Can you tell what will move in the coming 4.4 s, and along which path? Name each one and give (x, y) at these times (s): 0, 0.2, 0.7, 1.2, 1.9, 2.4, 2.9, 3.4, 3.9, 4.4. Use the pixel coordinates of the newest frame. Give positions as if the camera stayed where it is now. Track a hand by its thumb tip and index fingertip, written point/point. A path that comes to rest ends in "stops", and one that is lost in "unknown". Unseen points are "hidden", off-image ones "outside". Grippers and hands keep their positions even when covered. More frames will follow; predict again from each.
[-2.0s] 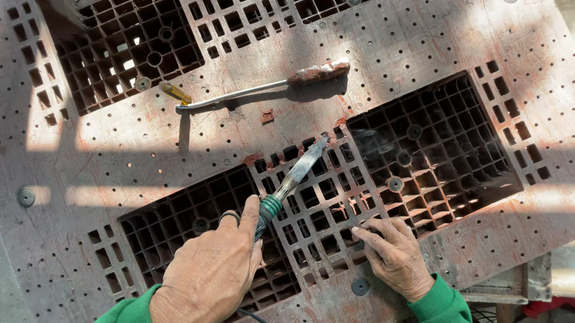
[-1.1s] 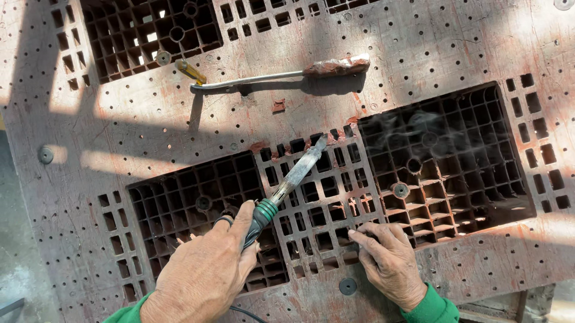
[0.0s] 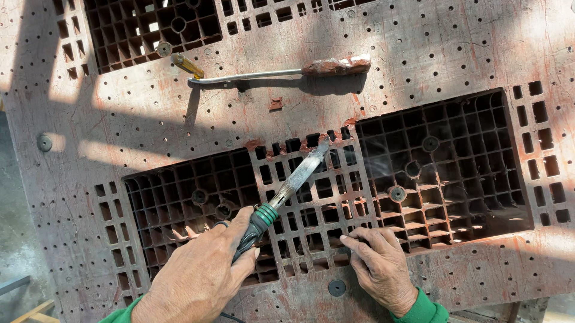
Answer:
green-handled soldering iron: (280, 198) (280, 198) (277, 194) (285, 191) (285, 186) (274, 200) (269, 203) (274, 205) (276, 196) (265, 188)
left hand: (254, 256)/(243, 211) (252, 256)/(242, 212) (255, 252)/(243, 206) (260, 240)/(253, 248) (249, 233)/(253, 257) (246, 256)/(240, 216) (240, 264)/(229, 216) (246, 265)/(235, 215) (246, 254)/(238, 205) (240, 247)/(232, 197)

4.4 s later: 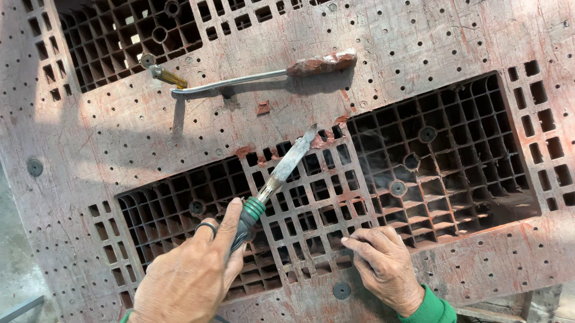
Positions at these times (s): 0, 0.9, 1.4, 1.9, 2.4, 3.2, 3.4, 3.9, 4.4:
green-handled soldering iron: (266, 193) (286, 189) (285, 191) (280, 194) (280, 194) (280, 186) (291, 196) (374, 214) (463, 212)
left hand: (244, 256)/(232, 205) (260, 251)/(248, 197) (255, 249)/(246, 198) (249, 253)/(241, 203) (250, 251)/(241, 202) (255, 245)/(243, 195) (262, 254)/(255, 207) (362, 277)/(337, 242) (288, 192)/(285, 173)
right hand: (358, 251)/(346, 239) (358, 252)/(346, 239) (358, 252)/(346, 240) (359, 252)/(347, 241) (358, 252)/(348, 242) (360, 252)/(348, 241) (362, 251)/(351, 239) (359, 273)/(351, 247) (484, 278)/(491, 256)

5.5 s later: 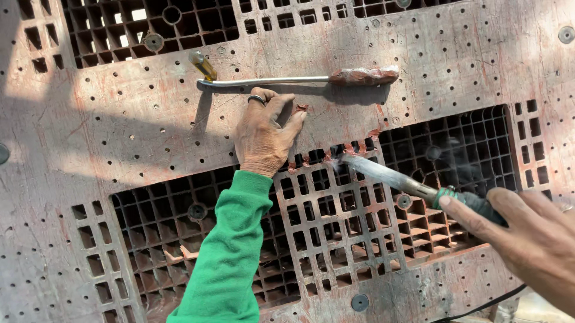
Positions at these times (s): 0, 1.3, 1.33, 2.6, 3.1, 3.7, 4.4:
green-handled soldering iron: (422, 192) (428, 157) (434, 155) (408, 223) (410, 233) (374, 215) (378, 216)
small red plastic piece: (301, 109) (297, 111) (296, 111) (275, 106) (276, 127) (293, 165) (303, 162)
left hand: (306, 116)/(291, 98) (301, 119)/(293, 101) (301, 119)/(293, 101) (283, 115)/(273, 107) (275, 137)/(275, 130) (291, 174)/(289, 168) (299, 178)/(293, 165)
right hand: (493, 229)/(447, 200) (510, 173)/(458, 150) (510, 175)/(464, 145) (437, 267)/(432, 240) (432, 282)/(429, 255) (406, 258)/(400, 224) (411, 251)/(404, 226)

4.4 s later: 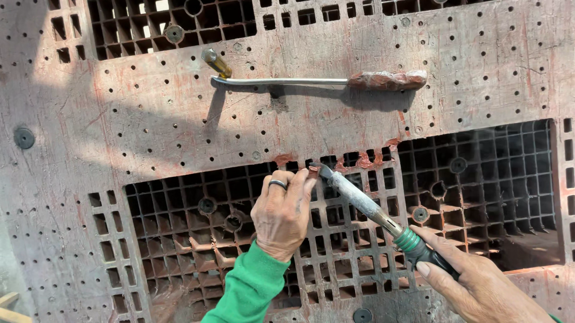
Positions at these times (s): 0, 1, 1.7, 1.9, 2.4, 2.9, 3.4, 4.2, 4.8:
green-handled soldering iron: (390, 225) (386, 227) (386, 236) (398, 240) (388, 248) (389, 237) (392, 224) (403, 208) (407, 219)
right hand: (421, 267)/(417, 239) (419, 269)/(414, 237) (419, 277)/(418, 250) (426, 281)/(423, 251) (420, 293)/(415, 257) (420, 287)/(420, 244) (424, 273)/(422, 234) (442, 253)/(437, 212) (446, 265)/(436, 221)

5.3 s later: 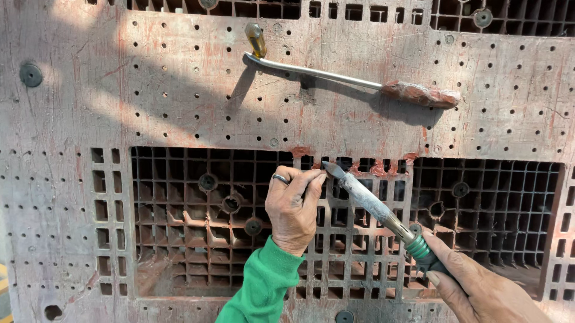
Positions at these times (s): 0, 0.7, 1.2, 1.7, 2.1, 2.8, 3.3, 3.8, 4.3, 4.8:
green-handled soldering iron: (402, 232) (404, 230) (408, 235) (408, 236) (410, 231) (418, 214) (412, 213) (415, 217) (415, 224) (417, 224)
right hand: (435, 283)/(433, 239) (436, 279)/(430, 238) (441, 283)/(436, 240) (440, 285)/(435, 238) (448, 282)/(439, 234) (461, 262)/(450, 217) (454, 259)/(447, 221) (460, 268)/(449, 221) (460, 275)/(452, 229) (464, 276)/(452, 226)

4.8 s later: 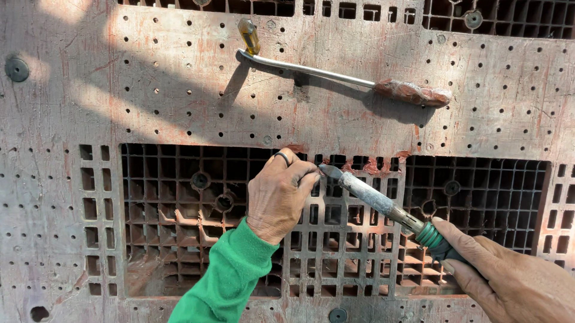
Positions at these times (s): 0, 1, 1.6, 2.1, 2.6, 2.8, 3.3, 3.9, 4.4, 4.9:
green-handled soldering iron: (409, 222) (406, 216) (406, 220) (405, 217) (416, 225) (415, 231) (406, 233) (404, 221) (400, 219) (391, 220)
small red plastic piece: (320, 173) (321, 172) (320, 172) (321, 172) (326, 167) (323, 166) (322, 163) (322, 164) (323, 166) (328, 164)
left hand: (317, 173)/(313, 172) (316, 174)/(312, 172) (315, 175)/(312, 170) (318, 176)/(314, 171) (320, 171)/(315, 166) (316, 166)/(311, 167) (314, 162)/(306, 166) (319, 159)/(309, 161) (317, 158)/(320, 158) (318, 159)/(324, 158)
right hand: (454, 272)/(442, 224) (447, 268)/(440, 222) (446, 274)/(440, 226) (444, 262)/(430, 219) (451, 271)/(448, 243) (447, 275)/(443, 244) (439, 281)/(433, 244) (444, 275)/(437, 227) (432, 271)/(433, 223) (415, 270)/(415, 215)

